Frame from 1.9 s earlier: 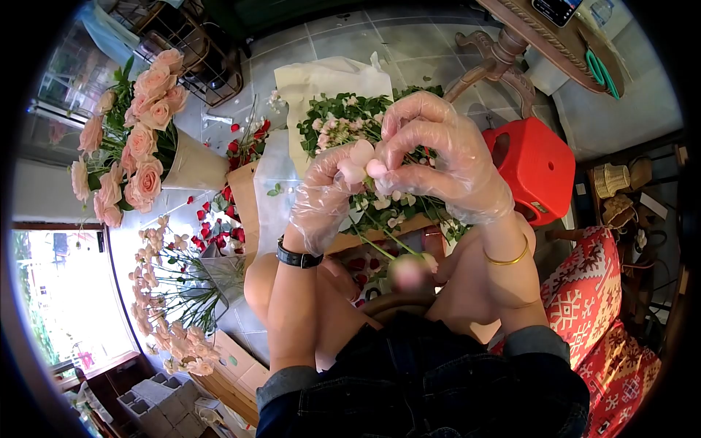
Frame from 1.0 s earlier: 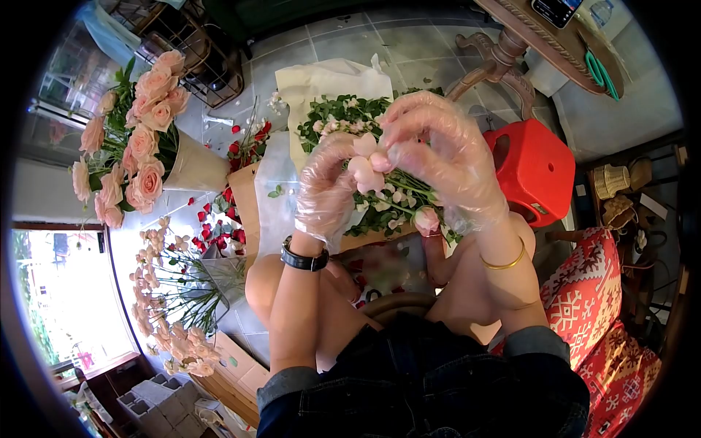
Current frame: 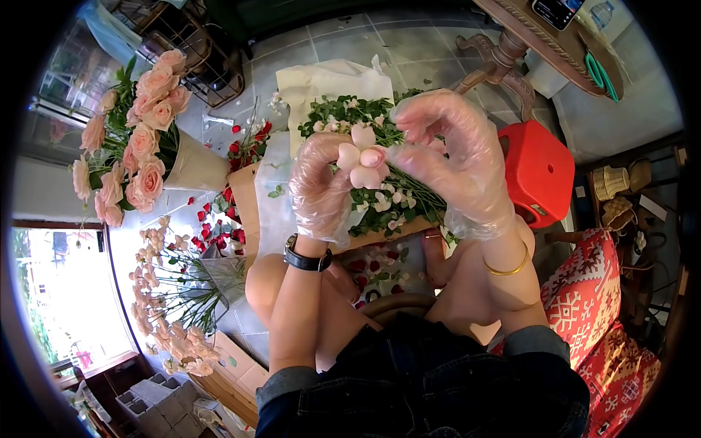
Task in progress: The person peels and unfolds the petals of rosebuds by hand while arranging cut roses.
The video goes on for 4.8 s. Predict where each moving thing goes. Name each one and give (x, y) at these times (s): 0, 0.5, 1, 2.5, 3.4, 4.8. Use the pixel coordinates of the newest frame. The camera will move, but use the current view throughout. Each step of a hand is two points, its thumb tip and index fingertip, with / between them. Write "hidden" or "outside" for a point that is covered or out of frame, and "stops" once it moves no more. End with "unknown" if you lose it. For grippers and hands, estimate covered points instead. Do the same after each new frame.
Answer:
left hand: (360, 162)/(352, 152) (367, 175)/(353, 154) (372, 167)/(361, 159) (366, 160)/(350, 157) (373, 169)/(355, 155) (364, 167)/(356, 150)
right hand: (404, 151)/(405, 118) (397, 147)/(400, 117) (392, 161)/(394, 143) (400, 160)/(400, 146) (393, 158)/(396, 141) (388, 153)/(397, 141)

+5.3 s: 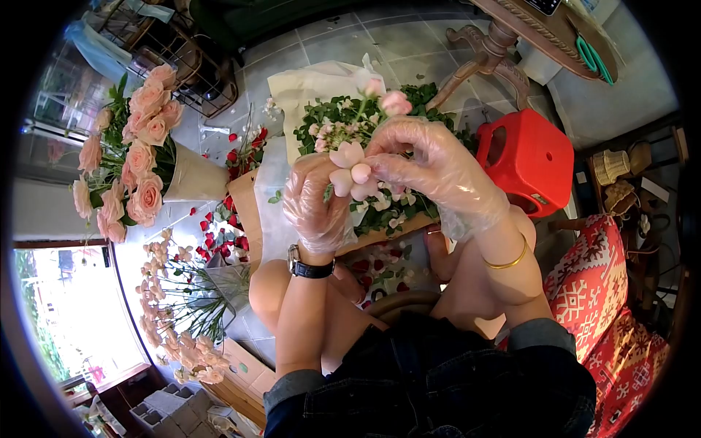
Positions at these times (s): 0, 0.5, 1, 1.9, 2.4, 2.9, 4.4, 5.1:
pink spray rose stem with three blooms: (356, 162) (350, 169) (332, 164) (302, 139) (294, 144) (286, 128) (336, 134) (342, 136)
left hand: (361, 174)/(341, 164) (360, 174)/(338, 162) (334, 165)/(319, 161) (299, 157)/(278, 143) (302, 151)/(291, 142) (300, 140)/(302, 134) (341, 149)/(349, 156) (356, 158)/(351, 162)
right hand: (374, 163)/(374, 163) (373, 159)/(365, 169) (433, 110)/(396, 124) (367, 155)/(370, 151) (350, 166)/(350, 170) (346, 178)/(348, 174) (385, 148)/(389, 139) (354, 171)/(358, 147)

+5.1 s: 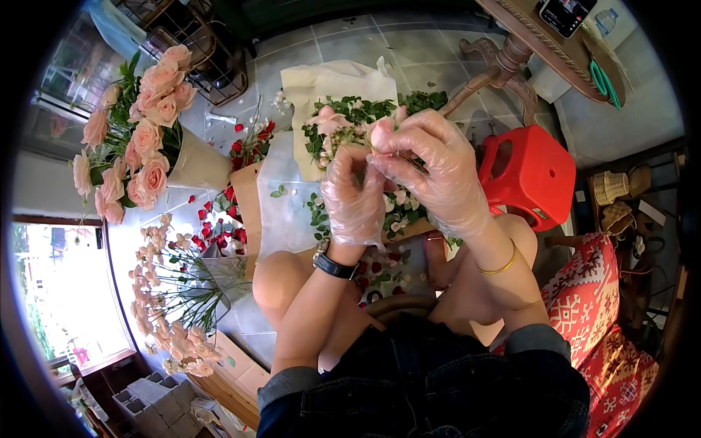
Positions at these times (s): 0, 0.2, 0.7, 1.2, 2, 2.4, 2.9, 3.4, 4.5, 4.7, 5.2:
pink spray rose stem with three blooms: (370, 134) (366, 132) (345, 137) (370, 146) (381, 157) (395, 167) (389, 165) (393, 165) (407, 192) (401, 184) (357, 171)
left hand: (379, 157)/(374, 160) (371, 156)/(369, 156) (354, 152)/(353, 151) (385, 167)/(381, 158) (381, 177)/(387, 170) (390, 184)/(391, 177) (391, 184)/(399, 179) (391, 184)/(400, 173) (400, 202)/(400, 191) (393, 193)/(389, 193) (372, 190)/(360, 178)
right hand: (380, 168)/(388, 145) (381, 166)/(390, 152) (398, 184)/(393, 160) (407, 147)/(404, 128) (430, 176)/(429, 135) (421, 168)/(416, 153) (439, 152)/(442, 144) (412, 183)/(414, 145) (416, 180)/(418, 170) (409, 174)/(418, 170) (464, 147)/(443, 145)

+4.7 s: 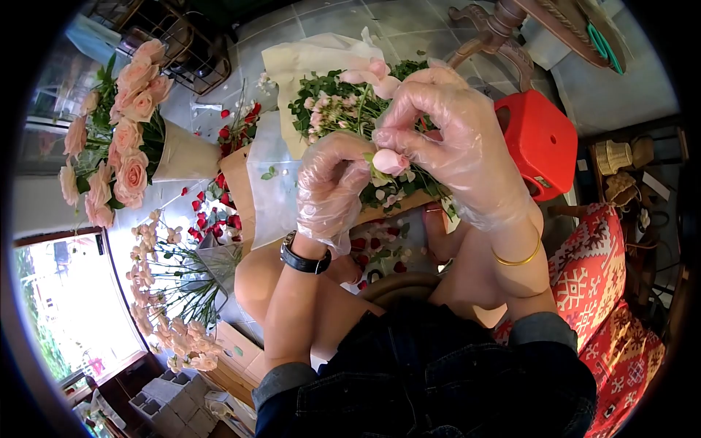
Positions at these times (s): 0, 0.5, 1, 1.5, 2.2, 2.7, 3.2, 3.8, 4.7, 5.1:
pink spray rose stem with three blooms: (383, 151) (331, 140) (339, 120) (344, 126) (362, 146) (356, 145) (357, 145) (369, 176) (387, 187) (388, 198)
left hand: (375, 162)/(372, 162) (350, 159)/(335, 147) (349, 141)/(347, 129) (351, 152)/(348, 135) (369, 164)/(357, 154) (355, 161)/(347, 153) (348, 163)/(334, 140) (367, 169)/(350, 154) (370, 174)/(372, 165) (381, 187)/(374, 177)
right hand: (391, 138)/(401, 132) (452, 99)/(425, 97) (351, 163)/(355, 116) (356, 139)/(365, 120) (382, 132)/(379, 130) (380, 140)/(373, 148) (464, 109)/(427, 100) (379, 177)/(388, 145) (398, 165)/(392, 154) (404, 160)/(404, 169)

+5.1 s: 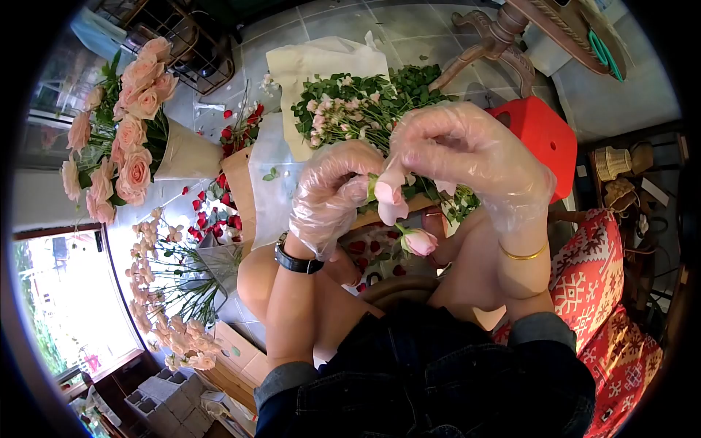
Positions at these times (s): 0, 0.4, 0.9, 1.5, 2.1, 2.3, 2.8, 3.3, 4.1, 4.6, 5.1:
pink spray rose stem with three blooms: (392, 199) (400, 216) (410, 240) (393, 223) (390, 205) (383, 193) (346, 222) (365, 222) (374, 225) (374, 232) (361, 209)
left hand: (386, 189)/(378, 179) (386, 205)/(389, 200) (398, 222)/(404, 208) (376, 209)/(381, 204) (370, 173)/(375, 146) (378, 171)/(368, 149) (362, 189)/(352, 177) (374, 188)/(362, 186) (378, 203)/(373, 201) (380, 216)/(376, 211) (361, 193)/(355, 182)
right hand: (409, 163)/(408, 172) (416, 158)/(406, 149) (404, 215)/(398, 198) (426, 111)/(417, 106) (381, 186)/(381, 154) (378, 176)/(380, 147) (379, 211)/(374, 163) (383, 179)/(382, 147) (398, 193)/(394, 178) (396, 194)/(391, 193) (415, 158)/(403, 132)

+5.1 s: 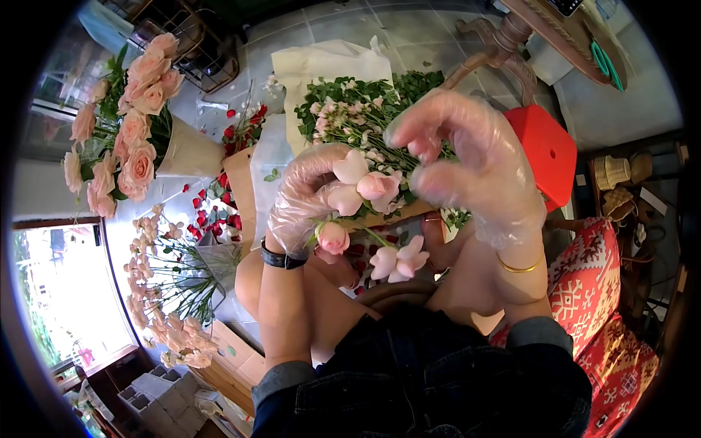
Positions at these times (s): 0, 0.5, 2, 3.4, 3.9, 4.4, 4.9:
pink spray rose stem with three blooms: (366, 210) (369, 210) (360, 181) (347, 180) (281, 115) (309, 127) (340, 108)
left hand: (366, 195)/(361, 184) (366, 197)/(364, 177) (338, 203)/(350, 144) (339, 162)/(338, 144) (271, 128)/(263, 110) (324, 133)/(314, 116) (352, 147)/(340, 130)
right hand: (422, 162)/(410, 137) (396, 176)/(394, 167) (370, 192)/(381, 156) (423, 109)/(430, 88) (349, 197)/(350, 154) (348, 147)/(348, 128) (355, 138)/(359, 145)

